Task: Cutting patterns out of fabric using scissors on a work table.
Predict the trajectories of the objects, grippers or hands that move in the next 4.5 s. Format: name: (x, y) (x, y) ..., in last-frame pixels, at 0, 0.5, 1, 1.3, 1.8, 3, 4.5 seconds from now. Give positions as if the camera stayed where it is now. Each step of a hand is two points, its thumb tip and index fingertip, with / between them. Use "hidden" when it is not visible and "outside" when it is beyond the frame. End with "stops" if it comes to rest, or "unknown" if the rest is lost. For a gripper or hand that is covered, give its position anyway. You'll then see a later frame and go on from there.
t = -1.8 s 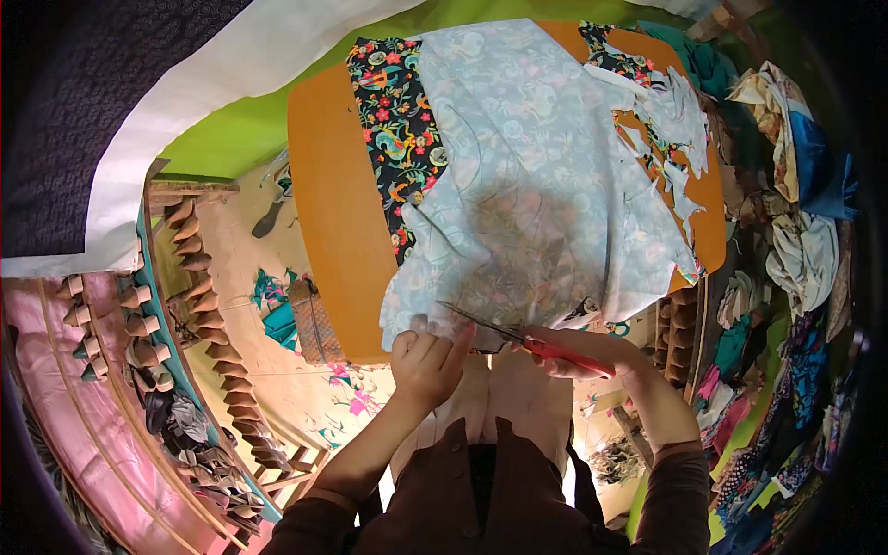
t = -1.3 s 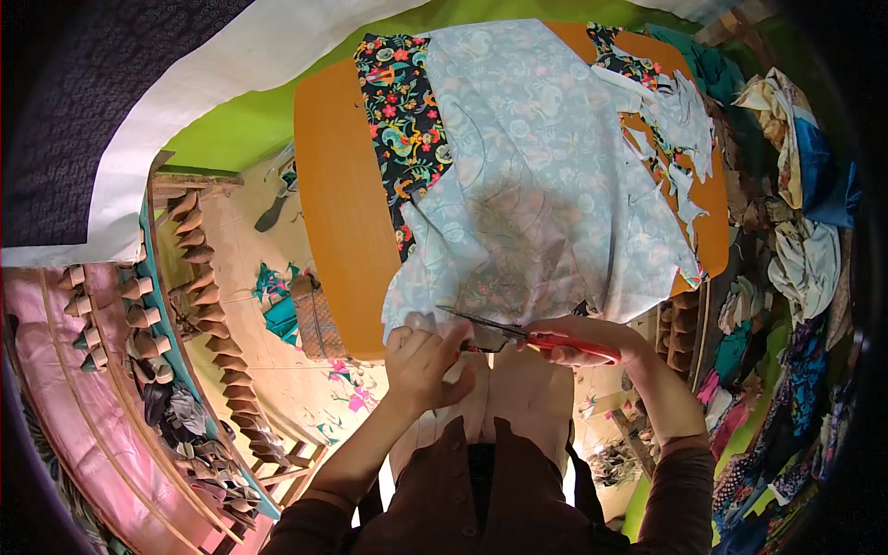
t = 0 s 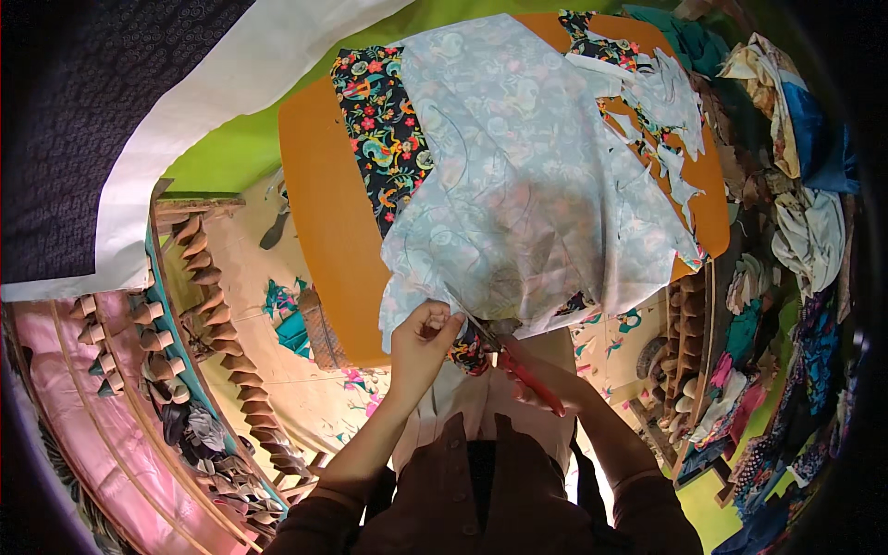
left hand: (458, 316)/(452, 318) (461, 322)/(457, 323) (462, 303)/(461, 317) (467, 306)/(467, 322) (433, 272)/(390, 242) (450, 318)/(437, 291) (447, 316)/(447, 312)
right hand: (500, 386)/(492, 341) (502, 366)/(486, 346) (510, 376)/(474, 339) (510, 385)/(474, 344) (521, 398)/(490, 362) (525, 393)/(490, 358) (517, 379)/(495, 354)

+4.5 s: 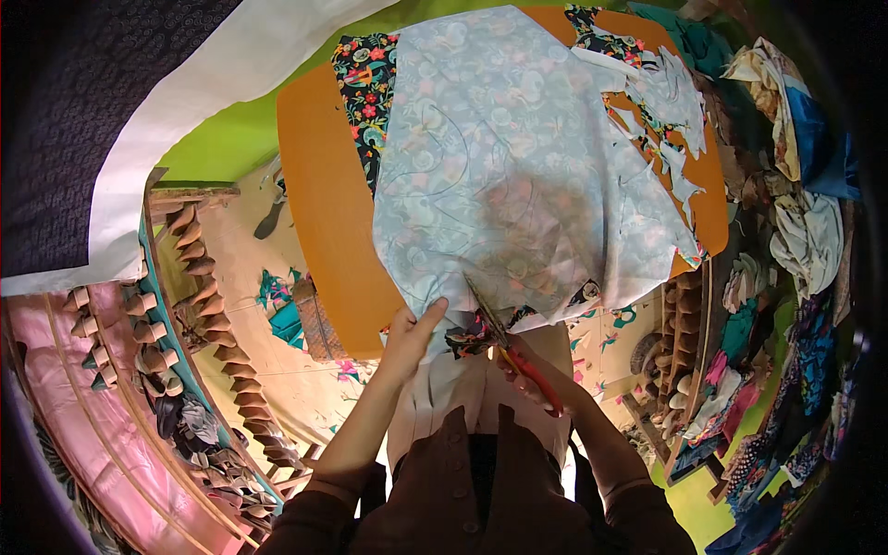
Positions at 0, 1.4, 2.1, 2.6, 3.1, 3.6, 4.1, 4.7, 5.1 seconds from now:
left hand: (447, 307)/(447, 303) (478, 309)/(476, 315) (482, 311)/(483, 313) (480, 312)/(481, 311) (483, 315)/(484, 317) (482, 328)/(480, 327) (468, 339)/(465, 328) (473, 356)/(472, 340) (467, 352)/(465, 333)
right hand: (518, 372)/(494, 347) (503, 392)/(498, 334) (536, 391)/(502, 354) (524, 383)/(490, 354) (527, 386)/(490, 360) (534, 384)/(499, 378) (546, 386)/(499, 366) (533, 368)/(501, 352) (537, 368)/(507, 372)

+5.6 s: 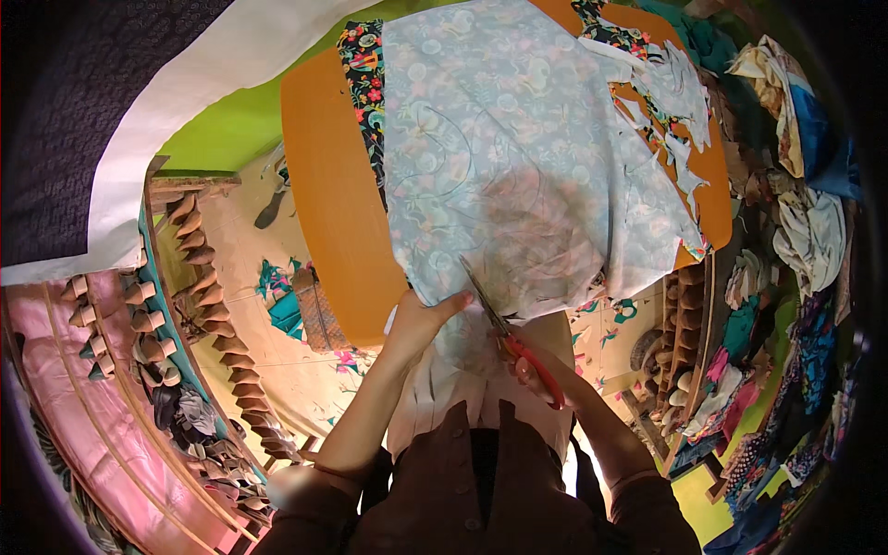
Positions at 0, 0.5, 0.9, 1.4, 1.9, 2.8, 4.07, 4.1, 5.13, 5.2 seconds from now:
scissors with red and yellow handles: (505, 333) (500, 331) (501, 330) (497, 326) (502, 331) (506, 325) (511, 312) (510, 312) (532, 307) (533, 306)
left hand: (468, 296)/(460, 279) (474, 311)/(466, 293) (453, 279)/(443, 265) (460, 287)/(447, 273) (470, 282)/(449, 266) (474, 287)/(464, 280) (476, 297)/(465, 288) (476, 298)/(466, 289) (456, 301)/(435, 279) (454, 298)/(431, 274)
right hand: (517, 347)/(493, 340) (512, 356)/(490, 327) (520, 355)/(489, 334) (511, 348)/(477, 322) (522, 354)/(479, 338) (517, 339)/(484, 328) (532, 320)/(487, 318) (532, 317)/(487, 317) (552, 318)/(511, 321) (555, 319)/(514, 322)

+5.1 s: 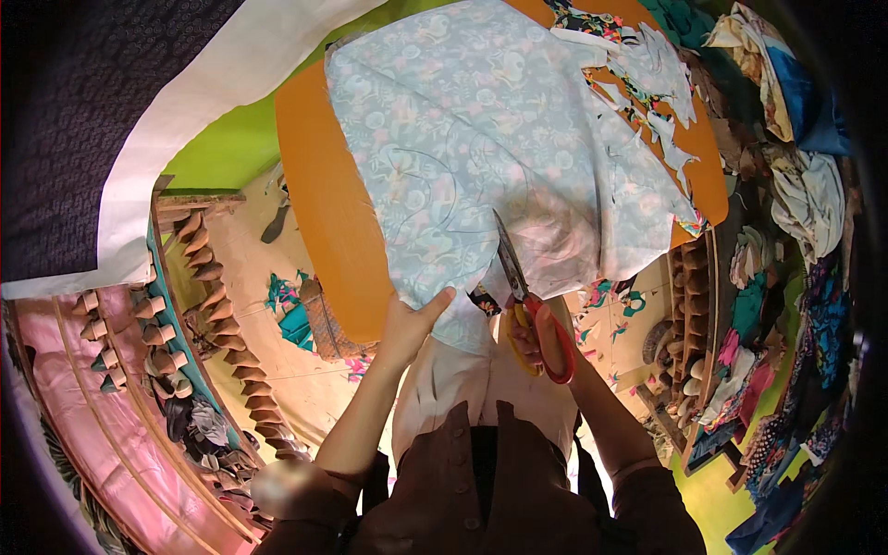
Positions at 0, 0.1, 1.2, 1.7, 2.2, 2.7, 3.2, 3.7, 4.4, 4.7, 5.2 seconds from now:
scissors with red and yellow handles: (524, 294) (525, 293) (552, 254) (557, 232) (556, 221) (545, 215) (538, 220) (535, 222) (518, 221) stops
large black floral fabric with pale blue reverse: (491, 158) (490, 157) (479, 147) (475, 156) (474, 161) (473, 157) (468, 163) (466, 168) stops
left hand: (449, 293)/(429, 275) (447, 290)/(425, 269) (432, 209)/(396, 182) (479, 225)/(473, 213) (485, 233)/(480, 221) (488, 242)/(483, 220) (489, 254)/(485, 232) (502, 262)/(494, 238) (508, 264)/(501, 240) (503, 255)/(501, 237) (463, 226)/(438, 233)
right hand: (544, 302)/(506, 311) (546, 302)/(509, 312) (568, 260)/(551, 278) (568, 230)/(560, 255) (567, 219)/(562, 240) (555, 205)/(560, 236) (549, 206)/(551, 239) (542, 199)/(546, 241) (526, 197)/(538, 242) (515, 193)/(533, 233) (524, 198)/(532, 235)

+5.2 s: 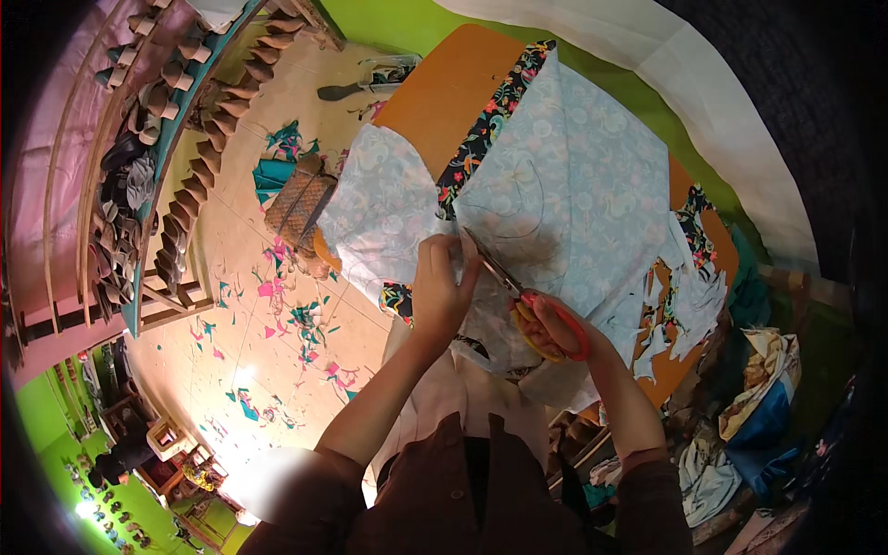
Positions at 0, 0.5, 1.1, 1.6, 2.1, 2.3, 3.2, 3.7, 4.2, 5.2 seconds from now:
scissors with red and yellow handles: (519, 293) (530, 295) (540, 291) (531, 282) (526, 279) (522, 274) (498, 272) (542, 270) (659, 335) (704, 316)
large black floral fabric with pale blue reverse: (522, 228) (528, 232) (526, 236) (527, 235) (526, 235) (525, 235) (525, 227) (529, 242) (554, 262) (585, 260)
left hand: (479, 260)/(460, 246) (482, 263)/(480, 249) (481, 278)/(479, 261) (474, 285)/(478, 258) (479, 296)/(487, 270) (482, 300)/(492, 275) (458, 283)/(455, 248) (466, 301)/(478, 255) (524, 295)/(541, 266) (556, 176)/(558, 160)
right hand: (539, 292)/(512, 314) (552, 299)/(522, 312) (558, 311)/(542, 304) (544, 292)/(533, 298) (541, 282)/(528, 300) (535, 278)/(522, 298) (492, 286)/(487, 292) (491, 302)/(514, 268) (601, 354)/(624, 319) (682, 317)/(692, 307)

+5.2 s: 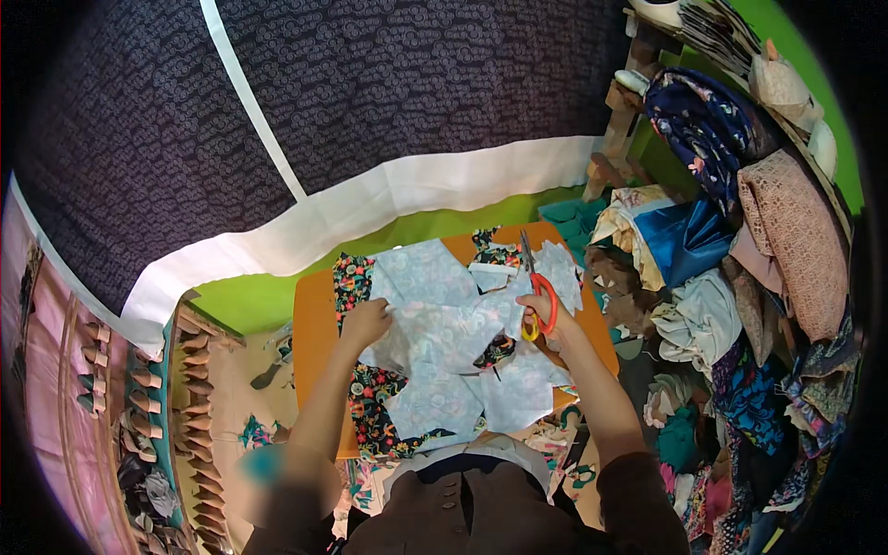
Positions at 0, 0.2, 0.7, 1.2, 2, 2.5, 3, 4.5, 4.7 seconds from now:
scissors with red and yellow handles: (533, 280) (525, 292) (512, 320) (508, 297) (561, 352) (541, 399) (495, 434) (478, 423) (477, 416)
left hand: (390, 320)/(385, 312) (434, 333)/(436, 314) (478, 349)/(476, 345) (457, 356)/(464, 363) (476, 371)/(478, 376) (481, 381)/(478, 388) (478, 380)/(466, 389) (474, 389)/(462, 397) (470, 388)/(457, 397)
right hand: (519, 299)/(525, 286) (512, 310)/(516, 297) (500, 344)/(502, 328) (497, 325)/(495, 308) (550, 371)/(552, 361) (536, 413)/(535, 402) (494, 443)/(485, 445) (479, 426)/(465, 429) (475, 423)/(466, 427)

